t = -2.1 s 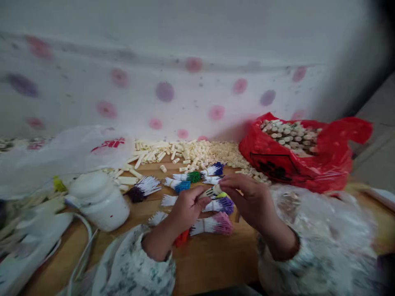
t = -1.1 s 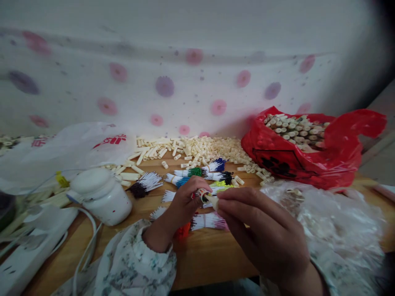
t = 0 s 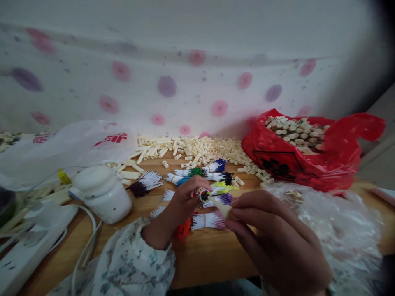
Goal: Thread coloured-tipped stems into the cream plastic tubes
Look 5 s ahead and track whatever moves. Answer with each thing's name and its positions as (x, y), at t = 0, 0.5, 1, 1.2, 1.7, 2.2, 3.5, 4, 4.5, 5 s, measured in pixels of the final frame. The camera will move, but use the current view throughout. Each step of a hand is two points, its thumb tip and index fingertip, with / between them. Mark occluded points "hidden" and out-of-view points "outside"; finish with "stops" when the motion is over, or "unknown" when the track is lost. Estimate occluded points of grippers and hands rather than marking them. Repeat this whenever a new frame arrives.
cream plastic tube filled with stems: (203, 194) (203, 197) (206, 193) (207, 192) (205, 185) (205, 183) (330, 113) hidden hidden hidden
short cream plastic cap: (223, 209) (211, 204) (215, 192) (215, 190) (209, 176) (207, 175) hidden hidden hidden hidden
left hand: (208, 197)/(211, 195) (209, 196)/(212, 197) (214, 197)/(211, 196) (213, 196)/(207, 197) (214, 189)/(216, 185) (207, 187)/(211, 198) (210, 186)/(209, 186) (200, 178)/(199, 180) (202, 181)/(202, 186) (204, 184)/(206, 191)
right hand: (229, 218)/(233, 219) (214, 213)/(213, 213) (222, 192)/(220, 196) (219, 190)/(220, 197) (218, 178)/(212, 171) (208, 185)/(208, 169) (348, 108)/(341, 111) (307, 122)/(308, 129) (227, 158)/(227, 154) (222, 151)/(224, 150)

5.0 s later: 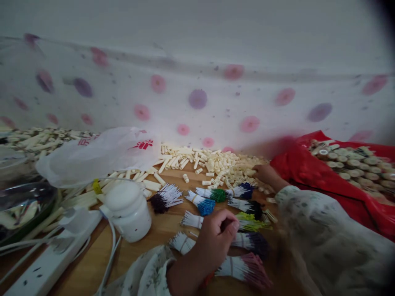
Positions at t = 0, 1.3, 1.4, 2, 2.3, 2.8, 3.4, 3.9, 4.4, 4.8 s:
long cream plastic tube: hidden (222, 210) (222, 210) (232, 220) (231, 219) (232, 221) (245, 244) (245, 247) (244, 241) (248, 236)
slotted cream plastic sleeve: hidden (240, 196) (242, 207) (251, 219) (249, 222) (243, 220) (256, 245) (255, 246) (254, 241) (255, 227)
left hand: (239, 222)/(239, 229) (227, 212)/(228, 200) (228, 213)/(228, 202) (239, 225)/(237, 217) (237, 226)/(236, 216) (235, 226)/(233, 218) (251, 253)/(240, 247) (253, 255)/(242, 250) (252, 250)/(244, 253) (255, 240)/(252, 242)
right hand: (250, 171)/(251, 169) (242, 203)/(241, 201) (241, 212)/(245, 210) (251, 222)/(245, 210) (247, 229)/(244, 218) (247, 224)/(244, 222) (277, 222)/(253, 196) (266, 216)/(246, 196) (266, 212)/(248, 194) (264, 227)/(254, 220)

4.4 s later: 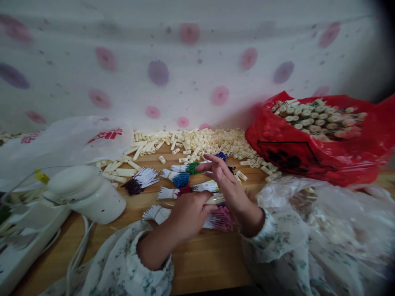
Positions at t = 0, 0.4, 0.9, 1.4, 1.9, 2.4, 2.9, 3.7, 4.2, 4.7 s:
long cream plastic tube: (210, 201) (204, 193) (208, 197) (210, 202) (210, 200) (188, 190) (173, 186) (154, 175) (176, 179) (186, 184)
slotted cream plastic sleeve: (218, 198) (211, 184) hidden hidden hidden (194, 178) (177, 174) (148, 163) (175, 168) (186, 171)
dark brown-tipped white stem: hidden hidden hidden hidden hidden hidden hidden (178, 171) (193, 195) (198, 200)
left hand: (215, 205)/(210, 210) (209, 195)/(212, 198) (210, 202)/(209, 205) (213, 208)/(213, 212) (214, 204)/(214, 209) (185, 190)/(204, 183) (172, 183)/(187, 190) (167, 168)/(168, 167) (192, 179)/(192, 180) (203, 190)/(201, 190)
right hand: (217, 168)/(205, 158) (216, 181)/(210, 179) (212, 179)/(219, 194) (213, 184)/(220, 199) (213, 181)/(220, 198) (180, 140)/(176, 145) (140, 177)/(143, 173) (176, 168)/(179, 170) (199, 178)/(198, 177) (204, 181)/(201, 173)

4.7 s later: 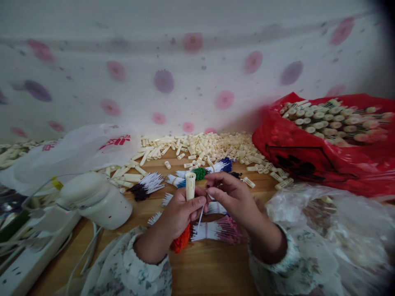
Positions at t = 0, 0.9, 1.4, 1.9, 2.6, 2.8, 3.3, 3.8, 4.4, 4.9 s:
long cream plastic tube: (190, 192) (204, 203) (190, 191) (199, 201) (200, 198) (200, 198) (197, 194) (198, 192) (197, 188) (163, 167)
slotted cream plastic sleeve: (191, 178) (212, 192) (193, 178) (206, 205) (208, 201) (208, 202) (208, 196) (209, 192) (206, 187) (170, 160)
dark brown-tipped white stem: (202, 210) (199, 210) (198, 210) (243, 210) (232, 206) (227, 200) (213, 197) (210, 192) (205, 188) hidden
left hand: (207, 198)/(206, 198) (214, 207)/(212, 215) (207, 193)/(205, 195) (208, 204)/(211, 197) (202, 208)/(212, 193) (199, 206)/(211, 193) (204, 201)/(203, 188) (204, 195)/(201, 186) (202, 191)/(199, 186) (163, 168)/(166, 164)
right hand: (209, 189)/(206, 180) (216, 188)/(213, 191) (206, 187)/(207, 188) (261, 224)/(252, 214) (237, 216)/(232, 209) (234, 214)/(232, 205) (223, 198)/(216, 197) (217, 193)/(213, 195) (213, 191)/(209, 189) (208, 170)/(205, 172)

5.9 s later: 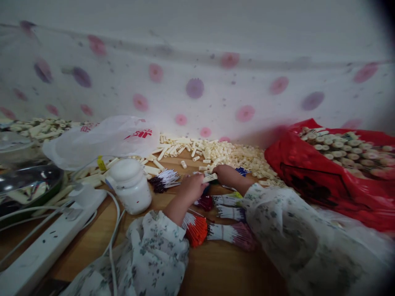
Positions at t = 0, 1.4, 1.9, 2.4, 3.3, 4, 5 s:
long cream plastic tube: (205, 180) (219, 192) (218, 192) (218, 196) (220, 197) (223, 195) (220, 188)
slotted cream plastic sleeve: (212, 178) (226, 188) (224, 186) (224, 192) (226, 202) (232, 201) (231, 190)
green-tipped white stem: hidden hidden hidden hidden hidden (247, 199) (232, 189)
left hand: (207, 184)/(207, 181) (230, 202)/(221, 203) (233, 202)/(225, 202) (233, 201)/(224, 205) (233, 198)/(230, 202) (237, 205)/(231, 198) (228, 192)/(224, 185)

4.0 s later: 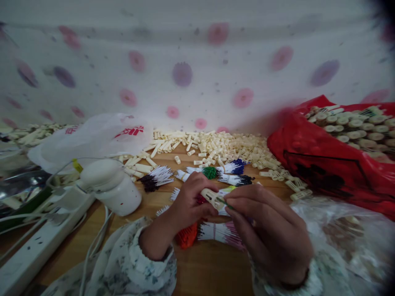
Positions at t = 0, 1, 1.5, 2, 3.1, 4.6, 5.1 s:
long cream plastic tube: (207, 194) (206, 186) (184, 168) (169, 171) (191, 177) (196, 187) (196, 191)
slotted cream plastic sleeve: (217, 201) (217, 188) (193, 163) (169, 167) (198, 172) (201, 184) (201, 195)
green-tipped white stem: (226, 203) (217, 187) hidden hidden hidden hidden hidden
blue-tipped white stem: hidden hidden hidden hidden hidden (217, 186) (254, 223)
left hand: (220, 207)/(218, 196) (214, 190)/(212, 182) (189, 171)/(192, 170) (182, 165)/(181, 171) (189, 180)/(190, 182) (213, 188)/(212, 190) (210, 186)/(208, 193)
right hand: (235, 212)/(228, 209) (228, 190)/(225, 191) (272, 180)/(248, 168) unknown

